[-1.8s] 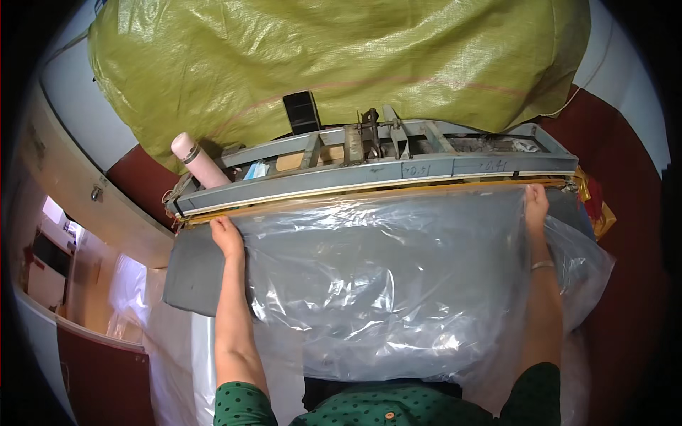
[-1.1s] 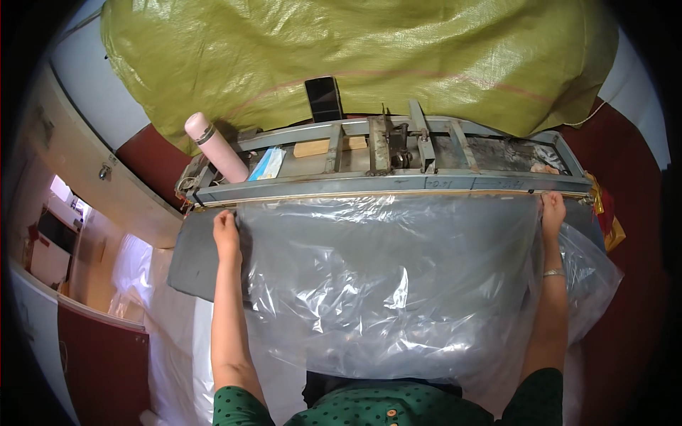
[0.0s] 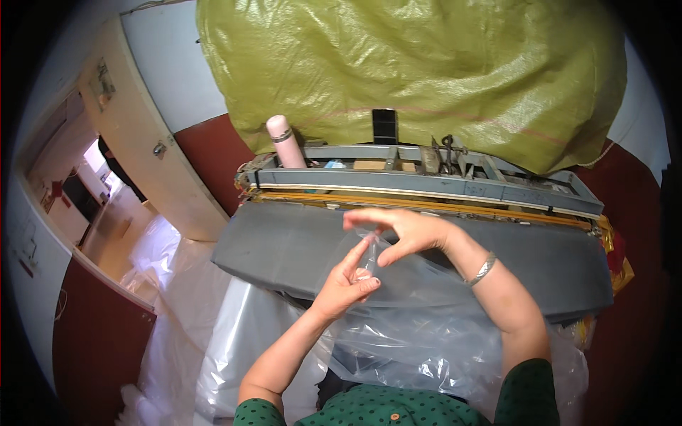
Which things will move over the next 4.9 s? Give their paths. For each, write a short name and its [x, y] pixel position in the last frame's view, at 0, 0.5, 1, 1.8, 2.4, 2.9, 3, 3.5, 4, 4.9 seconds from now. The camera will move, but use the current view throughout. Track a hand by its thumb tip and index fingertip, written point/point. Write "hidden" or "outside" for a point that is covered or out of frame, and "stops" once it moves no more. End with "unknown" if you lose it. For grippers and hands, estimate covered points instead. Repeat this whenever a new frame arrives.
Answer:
clear plastic sheet: [426, 325] [480, 307] [471, 342] [352, 356] [298, 384] [264, 360] [266, 357] [254, 329] [372, 331] [343, 337]
left hand: [379, 282]/[368, 238] [419, 369]/[425, 369] [311, 389]/[324, 393] outside [213, 313]/[216, 312] [134, 155]/[137, 154] [120, 163]/[123, 162] [83, 136]/[84, 134] [386, 240]/[384, 225] [282, 219]/[284, 217]
right hand: [381, 264]/[358, 223] [597, 177]/[593, 177] [606, 74]/[601, 74] [405, 198]/[412, 208] [301, 310]/[288, 276] [339, 360]/[344, 360] [355, 321]/[355, 320] [314, 292]/[317, 291] [404, 216]/[409, 216] [391, 253]/[388, 250]

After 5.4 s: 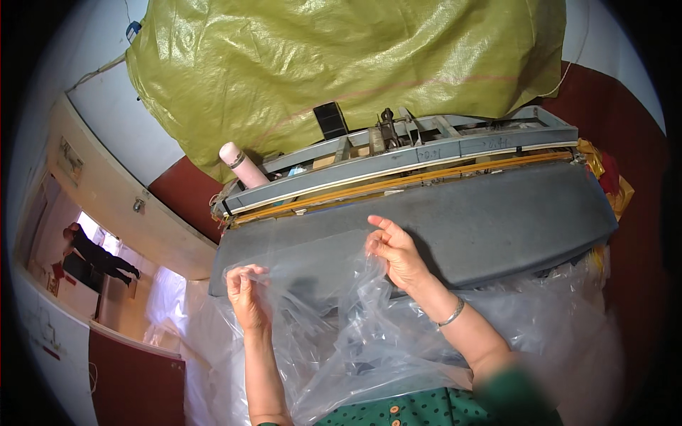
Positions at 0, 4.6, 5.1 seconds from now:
clear plastic sheet: [341, 341] [454, 298] [435, 298]
left hand: [245, 275]/[247, 273] [400, 342]/[399, 345] [298, 312]/[308, 305]
right hand: [372, 244]/[367, 222] [591, 186]/[593, 192] [591, 186]/[594, 192]

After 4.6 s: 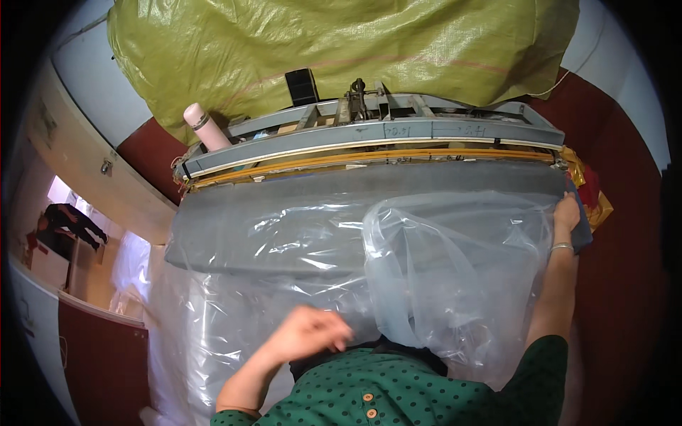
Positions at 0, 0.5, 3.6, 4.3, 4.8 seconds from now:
clear plastic sheet: [410, 282] [387, 282] [350, 285] [311, 277] [321, 279]
left hand: [343, 327]/[343, 329] [240, 286]/[250, 279] [263, 317]/[277, 313] [173, 302]/[183, 296] [131, 216]/[130, 215]

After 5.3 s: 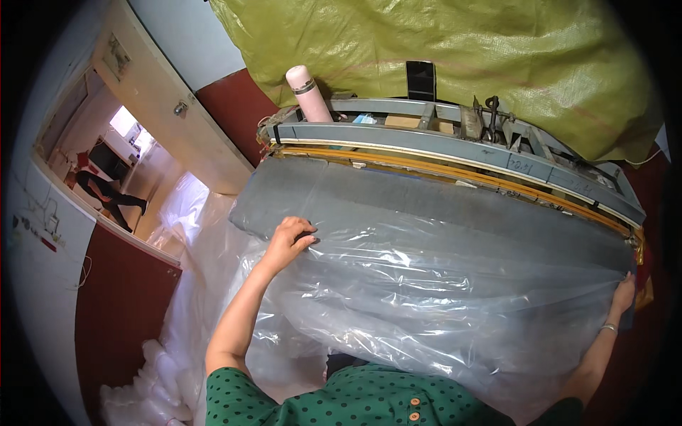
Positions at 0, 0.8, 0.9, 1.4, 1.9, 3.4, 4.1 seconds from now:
clear plastic sheet: [426, 304] [437, 304] [441, 305] [462, 283] [462, 262] [457, 317] [442, 277]
left hand: [313, 239]/[312, 228] [331, 207]/[326, 205] [330, 206]/[327, 202] [292, 163]/[294, 167] [301, 152]/[300, 157] [293, 306]/[294, 302] [258, 177]/[251, 172]
right hand: [630, 272]/[629, 279] [639, 283]/[635, 284] [641, 287]/[638, 285] [623, 237]/[622, 242] [617, 225]/[617, 229] [622, 287]/[622, 294] [633, 298]/[634, 300]

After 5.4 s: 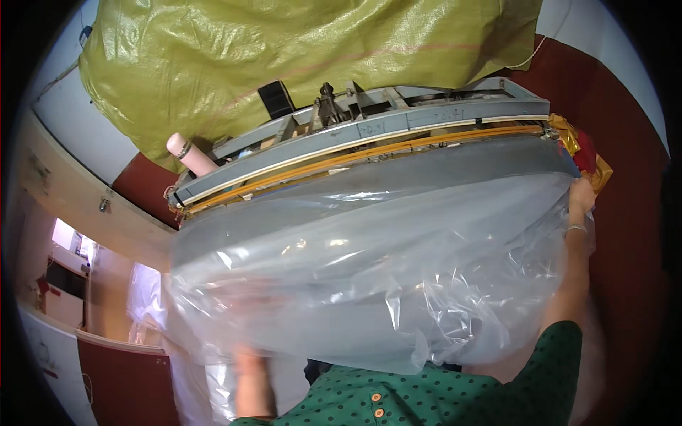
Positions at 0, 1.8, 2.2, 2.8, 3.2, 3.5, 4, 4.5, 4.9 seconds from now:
clear plastic sheet: [389, 277] [388, 260] [379, 251] [381, 233] [370, 233] [359, 233] [319, 264] [400, 249] [434, 245]
left hand: [248, 313]/[260, 304] [253, 211]/[251, 211] [208, 203]/[211, 204] [205, 206]/[207, 211] [199, 213]/[198, 214] [209, 210]/[210, 210] [172, 249]/[170, 245] [285, 338]/[277, 314] [407, 298]/[415, 286]
right hand: [578, 178]/[582, 182] [597, 187]/[596, 188] [593, 156]/[590, 156] [532, 129]/[535, 134] [544, 134]/[543, 134] [544, 119]/[549, 119] [265, 206]/[276, 200] [539, 186]/[546, 188] [546, 170]/[552, 174]

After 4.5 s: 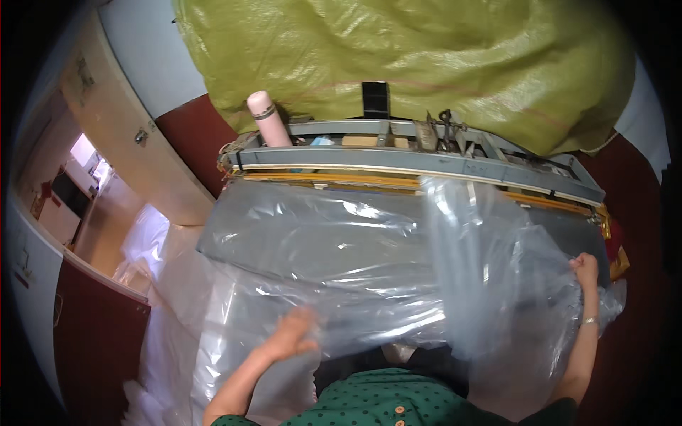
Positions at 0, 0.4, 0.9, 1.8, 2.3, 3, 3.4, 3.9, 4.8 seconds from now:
clear plastic sheet: [437, 282] [479, 289] [480, 292] [435, 300] [400, 289] [413, 297] [412, 301] [412, 297] [424, 306]
left hand: [310, 340]/[311, 314] [456, 331]/[464, 321] [477, 332]/[483, 323] [373, 340]/[382, 331] [177, 262]/[184, 258] [292, 274]/[288, 249] [276, 244]/[277, 238] [252, 235]/[253, 236] [306, 211]/[303, 207]
right hand: [573, 260]/[578, 265] [581, 248]/[584, 253] [582, 247]/[585, 252] [585, 248]/[588, 253] [590, 246]/[591, 254] [602, 281]/[604, 288] [603, 281]/[603, 288] [603, 283]/[604, 290] [605, 331]/[602, 340]

